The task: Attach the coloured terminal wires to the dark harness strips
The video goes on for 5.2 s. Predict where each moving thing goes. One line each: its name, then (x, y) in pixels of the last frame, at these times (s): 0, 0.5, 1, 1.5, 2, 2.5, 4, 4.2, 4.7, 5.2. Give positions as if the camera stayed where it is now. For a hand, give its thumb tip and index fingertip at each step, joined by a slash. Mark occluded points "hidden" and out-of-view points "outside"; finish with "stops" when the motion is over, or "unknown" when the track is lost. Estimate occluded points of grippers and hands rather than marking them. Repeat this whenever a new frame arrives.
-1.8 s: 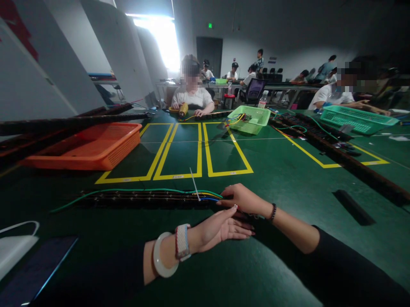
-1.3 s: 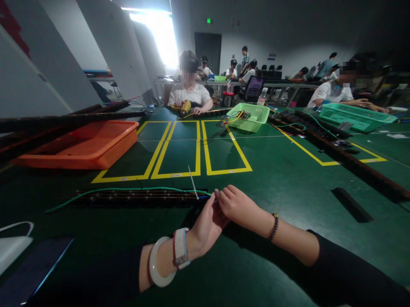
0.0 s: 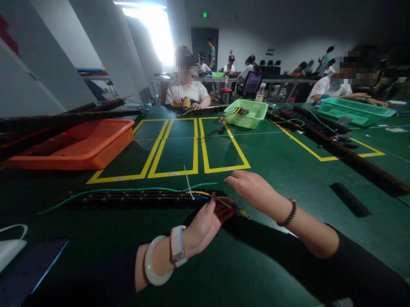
left hand: (218, 194)/(228, 198) (217, 193)/(230, 195) (219, 195)/(227, 197) (219, 195)/(228, 195) (220, 197)/(228, 197) (220, 197)/(229, 195) (220, 195)/(228, 199) (219, 194)/(230, 198) (224, 199)/(238, 212) (227, 203)/(238, 212)
right hand: (235, 186)/(229, 185) (227, 186)/(223, 183) (229, 207)/(225, 203) (231, 202)/(228, 201) (232, 193)/(226, 194) (230, 191)/(231, 193) (224, 212)/(224, 203) (230, 206)/(222, 203) (228, 196)/(220, 197) (217, 197)/(214, 178)

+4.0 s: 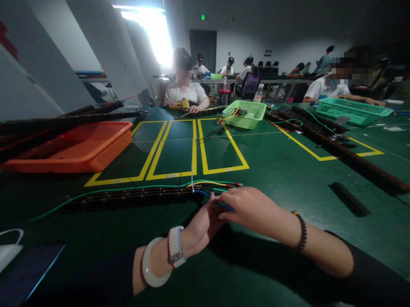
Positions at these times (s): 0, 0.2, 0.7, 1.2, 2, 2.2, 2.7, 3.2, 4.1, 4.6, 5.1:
left hand: (218, 196)/(226, 200) (218, 195)/(228, 199) (223, 200)/(237, 213) (226, 204)/(237, 213) (224, 201)/(237, 206) (219, 196)/(232, 197) (211, 193)/(217, 191) (211, 192)/(221, 191) (213, 192)/(225, 193) (211, 190)/(226, 194) (213, 192)/(222, 194)
right hand: (222, 213)/(223, 204) (229, 207)/(221, 204) (227, 197)/(219, 198) (216, 198)/(213, 179) (216, 199)/(218, 196) (218, 195)/(221, 196) (213, 202)/(210, 197) (221, 207)/(223, 201) (231, 186)/(228, 187) (225, 186)/(225, 185) (225, 199)/(222, 199)

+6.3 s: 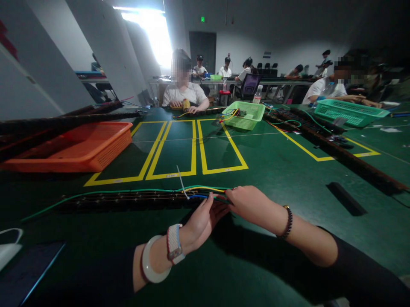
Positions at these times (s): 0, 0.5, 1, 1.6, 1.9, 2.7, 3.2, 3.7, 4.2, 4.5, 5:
left hand: (215, 194)/(224, 194) (213, 194)/(224, 202) (212, 194)/(225, 199) (214, 193)/(230, 204) (216, 192)/(232, 207) (214, 191)/(233, 209) (214, 192)/(233, 209) (216, 192)/(232, 204) (211, 190)/(218, 191) (209, 193)/(214, 193) (208, 188)/(220, 184)
right hand: (231, 203)/(232, 201) (231, 186)/(231, 189) (224, 191)/(231, 191) (227, 193)/(218, 196) (224, 196)/(223, 203) (214, 196)/(210, 184) (213, 196)/(209, 186) (215, 193)/(213, 192) (213, 198)/(212, 196) (212, 204)/(208, 199) (217, 202)/(225, 205)

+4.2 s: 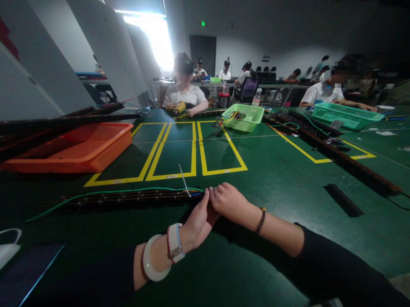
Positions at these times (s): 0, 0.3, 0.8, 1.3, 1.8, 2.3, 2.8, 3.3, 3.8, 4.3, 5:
right hand: (213, 199)/(212, 197) (211, 205)/(208, 200) (217, 203)/(225, 206) (219, 201)/(219, 202) (222, 201)/(219, 199) (225, 201)/(222, 199) (221, 199)/(217, 195) (218, 195)/(214, 195) (220, 186)/(214, 185) (224, 193)/(219, 188) (230, 194)/(221, 190)

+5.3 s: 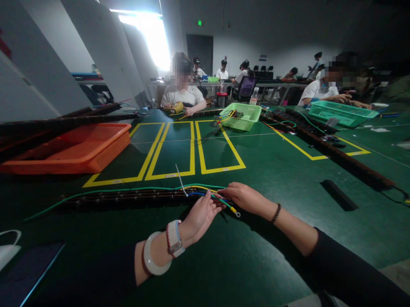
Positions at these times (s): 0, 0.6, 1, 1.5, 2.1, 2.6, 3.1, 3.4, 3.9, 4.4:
dark harness strip with coloured wires: (138, 198) (139, 197) (140, 198) (142, 193) (142, 192) (142, 192) (140, 192) (140, 192) (132, 195) (133, 189)
left hand: (212, 191)/(220, 194) (213, 190)/(221, 195) (212, 189)/(223, 191) (212, 189)/(222, 197) (213, 189)/(223, 193) (216, 193)/(226, 202) (219, 195)/(227, 203) (219, 196)/(227, 203) (222, 198)/(228, 205) (224, 200)/(227, 206)
right hand: (227, 195)/(218, 194) (229, 216)/(226, 200) (232, 197)/(225, 193) (230, 191)/(228, 190) (228, 204)/(218, 198) (227, 193)/(221, 194) (227, 193)/(221, 188) (228, 188)/(222, 182) (201, 191)/(197, 172) (197, 183)/(196, 170)

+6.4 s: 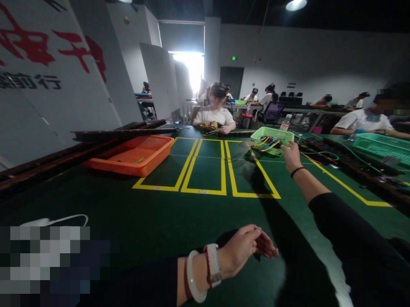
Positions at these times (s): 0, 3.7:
right hand: (279, 145)/(287, 140) (281, 210)/(275, 199)

